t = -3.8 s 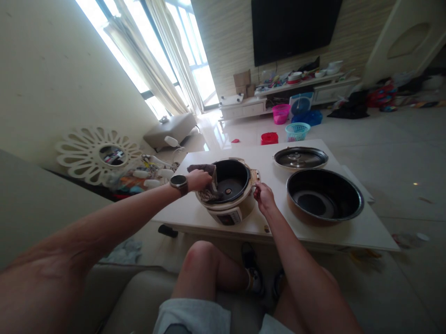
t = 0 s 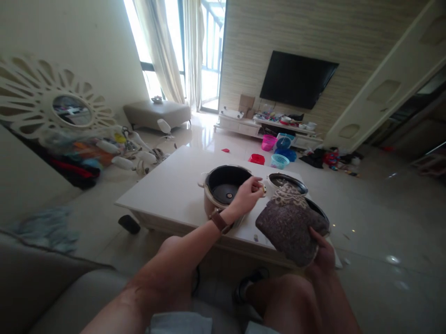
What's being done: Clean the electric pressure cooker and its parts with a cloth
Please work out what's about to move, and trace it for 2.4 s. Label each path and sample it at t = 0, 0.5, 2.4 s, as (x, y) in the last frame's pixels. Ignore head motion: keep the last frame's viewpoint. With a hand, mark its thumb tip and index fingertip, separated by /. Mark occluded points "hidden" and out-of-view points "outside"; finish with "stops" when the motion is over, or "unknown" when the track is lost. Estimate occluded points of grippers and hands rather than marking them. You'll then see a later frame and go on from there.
gray-brown cloth: (291, 223) (254, 178) (229, 192)
left hand: (260, 191)/(262, 182) (211, 180)/(210, 176) (208, 177)/(208, 175)
right hand: (305, 226)/(300, 216) (256, 174)/(259, 171) (235, 197)/(231, 198)

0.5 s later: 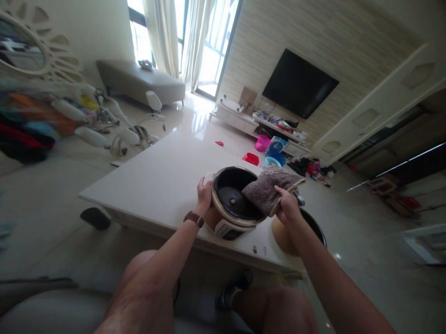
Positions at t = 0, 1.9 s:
gray-brown cloth: (269, 189) (238, 200)
right hand: (273, 186)/(274, 183) (246, 208)/(239, 207)

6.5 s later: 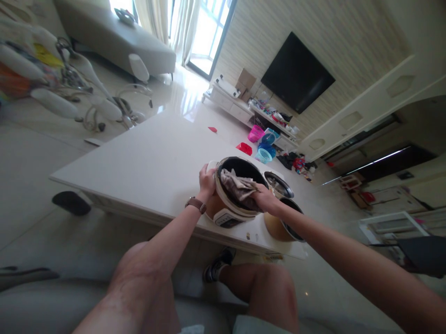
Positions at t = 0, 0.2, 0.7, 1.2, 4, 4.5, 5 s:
gray-brown cloth: (239, 187) (237, 175) (241, 190) (261, 149) (235, 190) (230, 178) (249, 179)
right hand: (245, 192)/(238, 188) (237, 176)/(233, 171) (247, 200)/(243, 200) (256, 161)/(254, 153) (233, 200)/(229, 196) (224, 183)/(223, 177) (250, 182)/(248, 187)

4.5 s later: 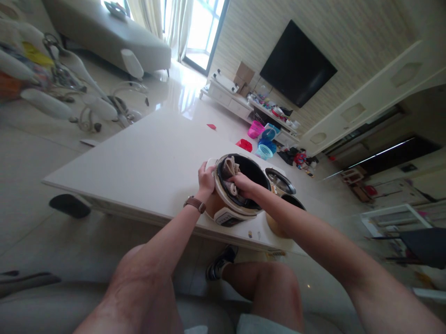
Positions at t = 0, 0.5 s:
gray-brown cloth: (231, 176) (250, 176)
right hand: (224, 181)/(223, 176) (251, 179)/(249, 185)

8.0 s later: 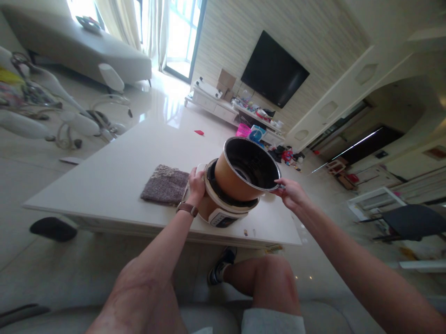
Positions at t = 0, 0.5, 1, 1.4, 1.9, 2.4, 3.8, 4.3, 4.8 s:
copper and black inner pot: (247, 170) (242, 174) (237, 180) (236, 180) (234, 184) (241, 180) stops
pressure cooker lid: (273, 179) (273, 179) (273, 179) (273, 179) (273, 179) (273, 179) (396, 313) outside (417, 271)
left hand: (203, 170)/(204, 169) (203, 170)/(204, 170) (202, 170)/(202, 169) (202, 170)/(201, 168) (203, 170)/(204, 170) (199, 172)/(197, 169) (315, 263)/(300, 248) (332, 312)/(312, 273) (311, 234)/(311, 235)
right hand: (273, 182)/(277, 179) (265, 183)/(270, 181) (259, 186)/(265, 184) (258, 187)/(264, 189) (258, 191)/(263, 198) (282, 196)/(281, 199) (370, 321)/(370, 311) unknown

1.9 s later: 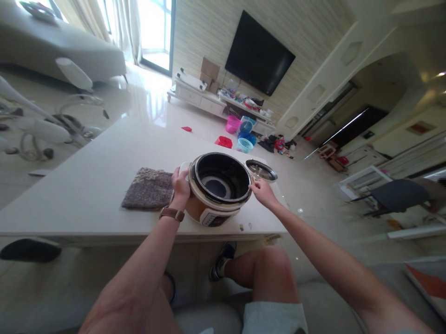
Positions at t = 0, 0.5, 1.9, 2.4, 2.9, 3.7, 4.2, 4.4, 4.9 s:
copper and black inner pot: (222, 181) (230, 176) (230, 176) (230, 176) (230, 176) hidden hidden hidden hidden
pressure cooker lid: (261, 172) (261, 172) (400, 304) outside (421, 259) (238, 162) (234, 169) stops
left hand: (188, 170)/(189, 169) (184, 171)/(181, 168) (309, 255)/(294, 239) (328, 303)/(307, 264) (304, 224)/(304, 225) (205, 177)/(199, 167) (209, 178)/(199, 167) stops
right hand: (249, 185)/(255, 192) (276, 186)/(274, 189) (366, 301)/(365, 292) unknown

